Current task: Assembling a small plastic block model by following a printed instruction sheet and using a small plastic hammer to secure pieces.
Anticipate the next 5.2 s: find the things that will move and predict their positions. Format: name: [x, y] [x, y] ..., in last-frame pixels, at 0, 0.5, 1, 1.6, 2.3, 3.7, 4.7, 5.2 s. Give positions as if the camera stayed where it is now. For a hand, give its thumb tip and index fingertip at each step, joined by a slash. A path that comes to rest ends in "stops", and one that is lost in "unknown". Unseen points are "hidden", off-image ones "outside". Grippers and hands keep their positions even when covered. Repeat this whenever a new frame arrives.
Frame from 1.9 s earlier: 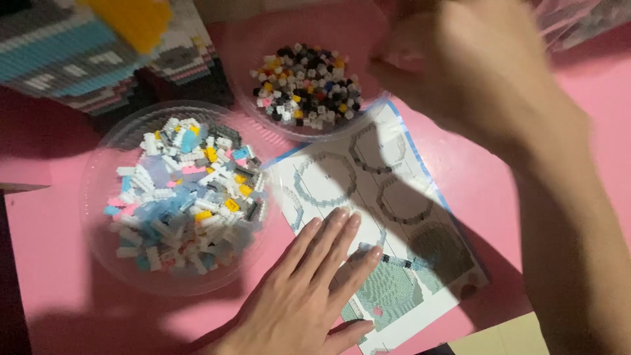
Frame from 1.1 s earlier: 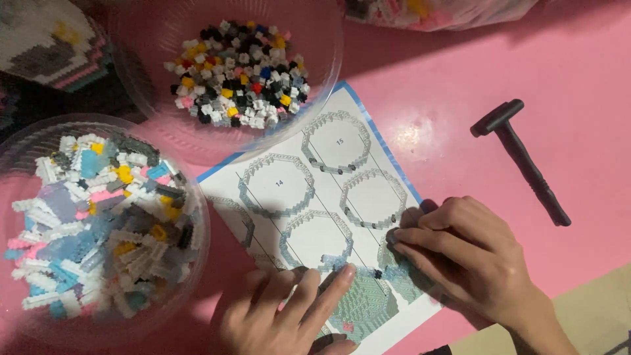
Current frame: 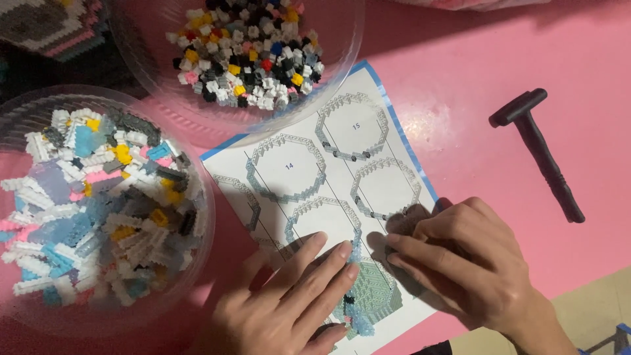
small black plastic hammer: [540, 151] [540, 151] [540, 151] [540, 151] [540, 151] [453, 298] [533, 182] [292, 343]
light blue and black block strip assembly: [352, 290] [353, 290] [351, 289] [351, 288] [352, 288] [352, 295] [347, 302] [344, 328]
tiny dark block: [386, 250] [381, 236] [357, 237] [358, 237] [357, 238] hidden hidden hidden
left hand: [345, 331]/[344, 267] [344, 329]/[344, 267] [345, 328]/[344, 266] [345, 325]/[344, 267] [345, 328]/[344, 267] [345, 340]/[341, 269] [338, 344]/[337, 273] [335, 345]/[335, 294]
right hand: [392, 257]/[396, 232] [388, 256]/[387, 223] [371, 259]/[373, 235] [371, 257]/[371, 237] [374, 261]/[369, 236] [488, 312]/[487, 308] [550, 230]/[562, 229] [219, 253]/[187, 235]

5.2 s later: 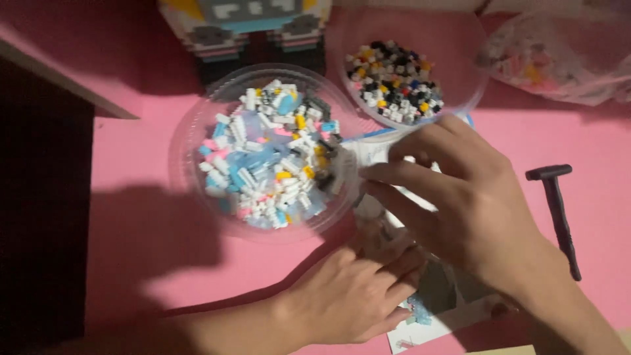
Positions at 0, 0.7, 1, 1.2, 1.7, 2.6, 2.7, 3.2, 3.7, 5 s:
light blue and black block strip assembly: [416, 305] [413, 317] [414, 316] [414, 316] [414, 312] [418, 287] [418, 287] [418, 287] [425, 270] [433, 235]
small translucent blue block: hidden hidden hidden hidden [334, 175] [378, 180] [385, 178] [455, 201] hidden [467, 248]
left hand: [404, 318]/[411, 276] [397, 322]/[408, 274] [404, 319]/[401, 285] [403, 320]/[403, 283] [405, 321]/[403, 278] [367, 224]/[371, 192] [358, 205]/[377, 172] [292, 147]/[298, 126] [434, 343]/[431, 290] [426, 256]/[424, 230]
right hand: [379, 196]/[374, 173] [347, 189]/[351, 171] [340, 184]/[342, 164] [337, 187]/[327, 173] [354, 181]/[346, 156] [394, 193]/[399, 176] [390, 190]/[397, 178] [461, 212]/[473, 207] [497, 273]/[503, 260] [471, 275]/[481, 247]

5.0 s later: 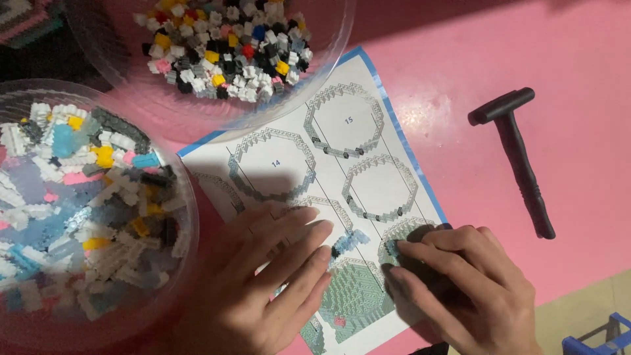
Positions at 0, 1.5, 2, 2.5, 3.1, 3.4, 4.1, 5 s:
small black plastic hammer: [518, 158] [518, 158] [518, 158] [518, 158] [518, 158] [518, 158] [518, 158] [454, 274]
light blue and black block strip assembly: [337, 250] [355, 261] [363, 262] [371, 262] hidden hidden [357, 297] [353, 300]
small translucent blue block: [392, 248] [390, 254] [387, 257] [379, 263] [376, 260] [375, 253] [357, 251] [358, 255]
left hand: [325, 286]/[316, 255] outside/[371, 266] [352, 354]/[366, 256] [353, 354]/[363, 254] [354, 352]/[362, 252] outside/[359, 251] outside/[351, 288] outside/[349, 280]
right hand: [400, 281]/[408, 245] [400, 274]/[400, 240] [398, 277]/[399, 244] [387, 280]/[389, 252] [398, 289]/[389, 249] [396, 286]/[387, 245] [461, 207]/[480, 190] [502, 307]/[496, 292]

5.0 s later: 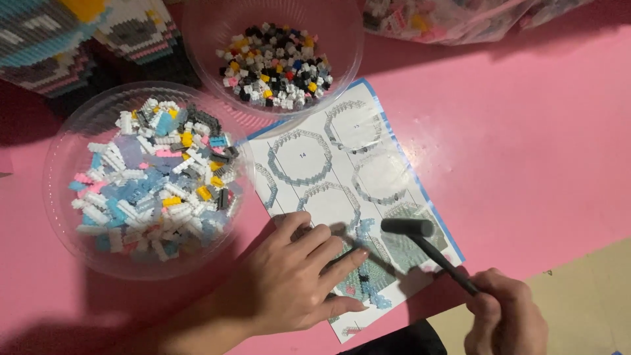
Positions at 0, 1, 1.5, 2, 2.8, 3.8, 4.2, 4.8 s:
small black plastic hammer: [446, 264] [508, 172] [503, 170] stops
light blue and black block strip assembly: [363, 266] [380, 273] [401, 242] [414, 242] [411, 236] stops
small translucent blue block: [366, 226] [374, 224] [378, 223] [379, 219] [379, 215] stops
left hand: [359, 312]/[359, 248] [349, 279]/[344, 276] [372, 262]/[369, 220] [357, 257]/[363, 215] [360, 250]/[360, 189] [361, 246]/[361, 182] stops
right hand: [487, 286]/[481, 275] [534, 204]/[547, 204] [408, 246]/[415, 227] [401, 259]/[406, 239] [385, 256]/[388, 227] [386, 255]/[386, 225] [388, 249]/[386, 221] [386, 252]/[384, 220]

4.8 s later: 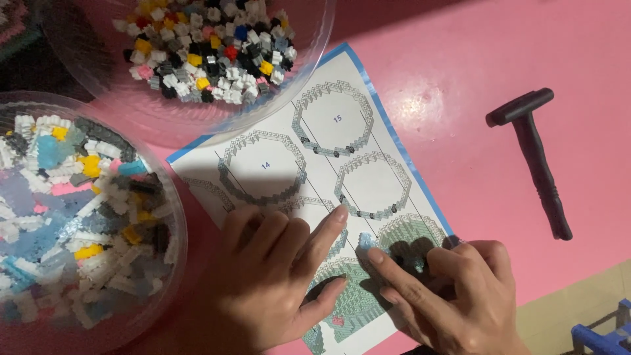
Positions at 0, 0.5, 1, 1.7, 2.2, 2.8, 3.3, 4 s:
light blue and black block strip assembly: [404, 255] [397, 257] [392, 255] [381, 257] stops
left hand: [341, 287]/[336, 208] [338, 288]/[335, 210] [346, 351]/[342, 244] [342, 345]/[345, 243] [331, 326]/[337, 249] [334, 316]/[337, 244] [337, 312]/[341, 245] [331, 321]/[336, 250]
right hand: [376, 288]/[373, 256] [381, 276]/[405, 242] [378, 264]/[376, 247] [375, 205]/[371, 192] [238, 72]/[237, 54] outside [116, 85]/[138, 54] outside

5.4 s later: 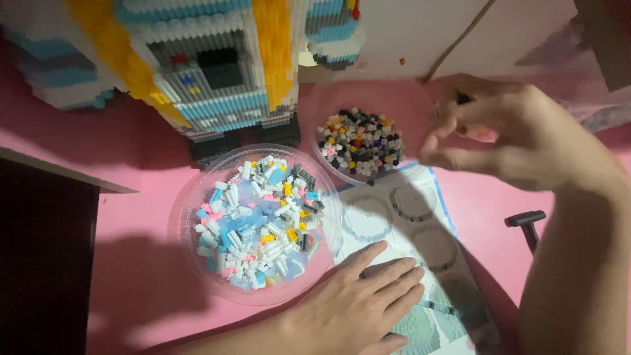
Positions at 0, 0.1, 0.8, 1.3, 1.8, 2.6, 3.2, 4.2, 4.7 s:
right hand: [440, 161]/[434, 146] [452, 187]/[445, 168] [368, 170]/[363, 151] [364, 164]/[356, 145] [353, 161]/[353, 144] [429, 42]/[415, 80] [382, 77]/[360, 82] [402, 106]/[412, 107] [394, 138]/[411, 137]

